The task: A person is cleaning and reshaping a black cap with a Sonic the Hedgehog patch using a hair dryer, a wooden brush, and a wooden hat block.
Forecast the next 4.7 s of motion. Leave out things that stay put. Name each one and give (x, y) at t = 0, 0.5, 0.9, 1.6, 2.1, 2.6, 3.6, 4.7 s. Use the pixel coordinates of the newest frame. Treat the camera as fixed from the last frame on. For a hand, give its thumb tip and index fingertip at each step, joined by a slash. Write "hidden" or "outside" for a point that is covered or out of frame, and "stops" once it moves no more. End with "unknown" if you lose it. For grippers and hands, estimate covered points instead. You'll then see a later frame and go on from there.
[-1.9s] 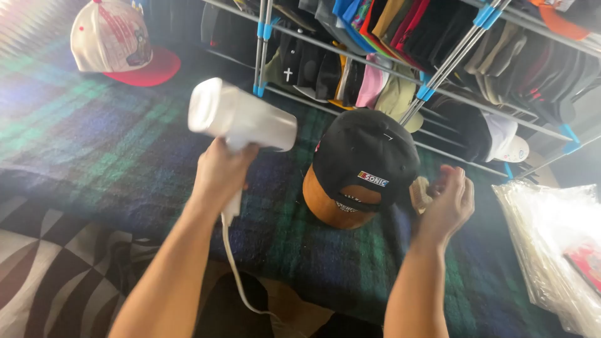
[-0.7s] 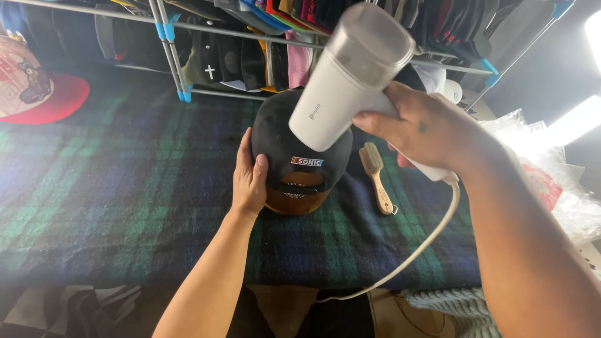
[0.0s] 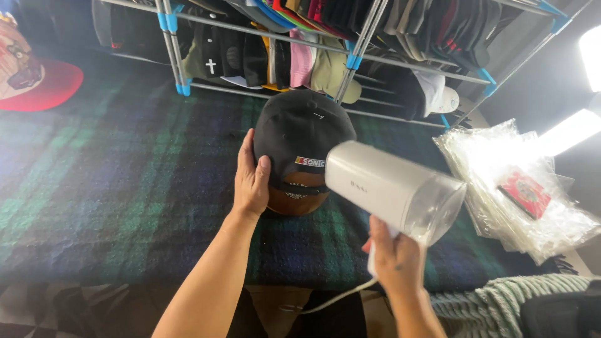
white handheld hair dryer (steamer): (393, 193) (400, 187) (389, 201) (377, 218) (393, 186) (405, 160) (392, 104) (398, 146)
right hand: (376, 219)/(377, 213) (389, 203)/(383, 203) (382, 219)/(370, 219) (362, 237)/(347, 248) (391, 204)/(376, 213) (408, 176)/(390, 184) (400, 109)/(396, 135) (404, 156)/(388, 173)

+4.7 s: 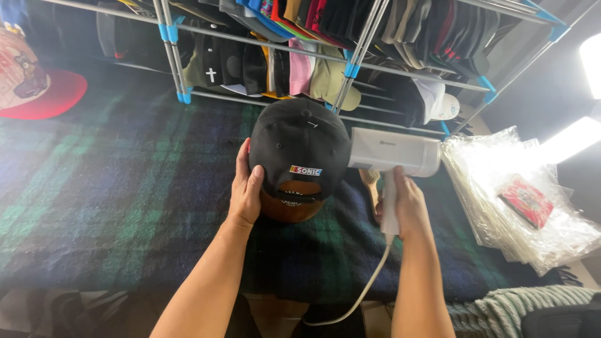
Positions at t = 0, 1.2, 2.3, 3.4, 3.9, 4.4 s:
white handheld hair dryer (steamer): (393, 155) (382, 216) (352, 85) (367, 227) (431, 180) (422, 176)
right hand: (399, 166)/(384, 182) (375, 234)/(393, 216) (383, 97)/(395, 104) (364, 245)/(381, 224) (428, 191)/(427, 198) (420, 182)/(427, 199)

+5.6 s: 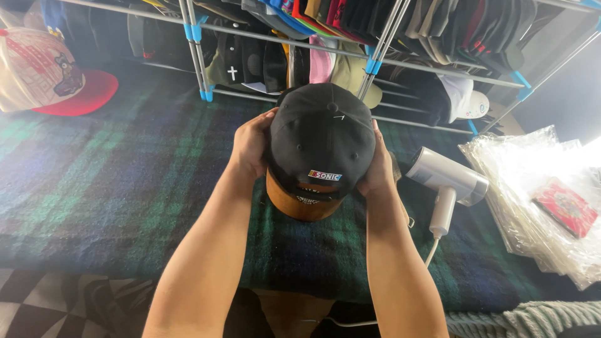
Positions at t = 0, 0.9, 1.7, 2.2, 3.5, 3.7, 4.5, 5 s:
white handheld hair dryer (steamer): (448, 178) (448, 178) (448, 178) (448, 178) (448, 178) (448, 178) (448, 178) (441, 190)
black Sonic cap: (322, 139) (382, 119) outside (322, 109) (322, 163) stops
left hand: (274, 115)/(279, 107) (288, 52)/(295, 27) (305, 54)/outside (286, 142)/(296, 131) (272, 122)/(282, 115) (270, 129)/(281, 132) (264, 149)/(271, 140) (251, 146)/(261, 140)
right hand: (377, 124)/(360, 119) (468, 140)/(509, 57) (429, 47)/(443, 59) (377, 153)/(372, 145) (380, 147)/(364, 142) (373, 156)/(358, 152) (452, 207)/(472, 210) (447, 196)/(444, 201)

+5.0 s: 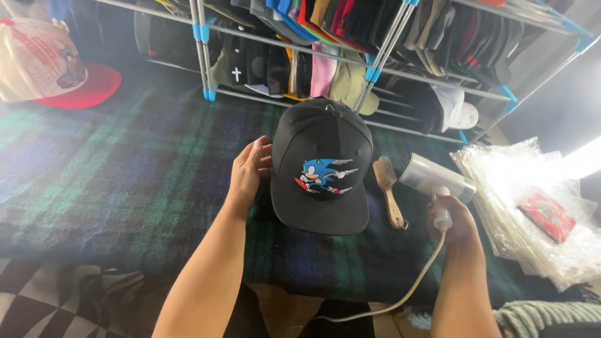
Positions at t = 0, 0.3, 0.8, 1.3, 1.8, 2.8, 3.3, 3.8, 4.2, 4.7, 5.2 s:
white handheld hair dryer (steamer): (437, 180) (500, 171) (279, 125) (335, 70) (323, 80) (239, 152) (274, 201) (284, 159) (299, 62) (234, 155) (224, 134)
black Sonic cap: (321, 162) (321, 162) (321, 162) (323, 163) (317, 171) (320, 169) (326, 166) (333, 169) (321, 170) (326, 169) (326, 169)
left hand: (259, 140)/(267, 135) (255, 158)/(263, 156) (291, 185)/(292, 177) (323, 102)/(289, 103) (300, 114)/(268, 99) (256, 180)/(253, 161) (282, 217)/(266, 186) (298, 183)/(268, 164) (287, 91)/(273, 97) (242, 183)/(238, 195) (234, 162)/(223, 170)
right hand: (439, 197)/(435, 202) (446, 213)/(474, 202) (301, 230)/(312, 189) (367, 132)/(351, 135) (354, 156)/(361, 140) (355, 158)/(357, 148) (357, 157)/(361, 148) (353, 160)/(357, 149) (350, 160)/(354, 149) (363, 154)/(365, 143) (354, 159)/(359, 149)

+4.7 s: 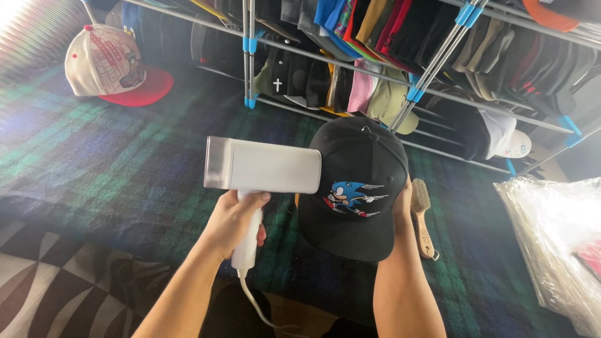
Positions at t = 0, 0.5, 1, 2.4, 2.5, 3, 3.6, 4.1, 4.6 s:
white handheld hair dryer (steamer): (263, 168) (254, 146) (367, 89) (370, 110) (339, 120) (283, 214) (380, 253) (388, 254) (457, 237)
black Sonic cap: (354, 185) (353, 186) (349, 190) (350, 190) (350, 189) (352, 184) (344, 171) stops
left hand: (268, 194)/(263, 205) (263, 173)/(251, 179) (343, 117)/(315, 126) (351, 154)/(333, 138) (330, 166)/(329, 152) (272, 237)/(265, 219) (341, 257)/(332, 241) (340, 246)/(341, 247) (412, 224)/(413, 219)
right hand: (395, 173)/(398, 162) (385, 178)/(391, 167) (387, 178)/(391, 165) (397, 172)/(391, 167) (400, 169)/(391, 167) (402, 170)/(392, 166) (400, 168)/(390, 159) (407, 163)/(393, 152) (417, 154)/(378, 144)

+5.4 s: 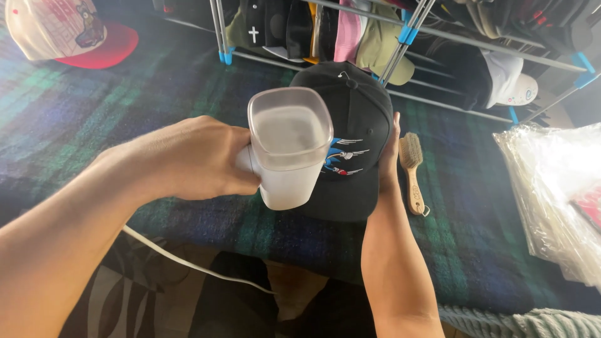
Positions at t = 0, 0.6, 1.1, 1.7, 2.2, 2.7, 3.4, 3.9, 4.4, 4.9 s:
white handheld hair dryer (steamer): (288, 150) (390, 178) (443, 144) (513, 174) (443, 83) (439, 111) (422, 191) (435, 177) (435, 39) (440, 139)
black Sonic cap: (349, 137) (327, 128) (324, 120) (328, 140) (328, 140) (327, 138) (328, 138) stops
left hand: (250, 187)/(238, 183) (346, 215)/(326, 197) (400, 167)/(383, 152) (454, 218)/(438, 188) (276, 108)/(270, 82) (275, 112)/(283, 96) (274, 114)/(281, 98) (275, 117)/(281, 100) (275, 100)/(290, 92) (277, 101)/(293, 95)
right hand: (398, 117)/(376, 102) (388, 124)/(407, 120) (415, 161)/(414, 157) (466, 218)/(448, 184) (436, 133)/(431, 146) (440, 151)/(445, 149) (407, 218)/(402, 206) (425, 198)/(414, 198) (448, 58)/(448, 80) (449, 151)/(431, 165)

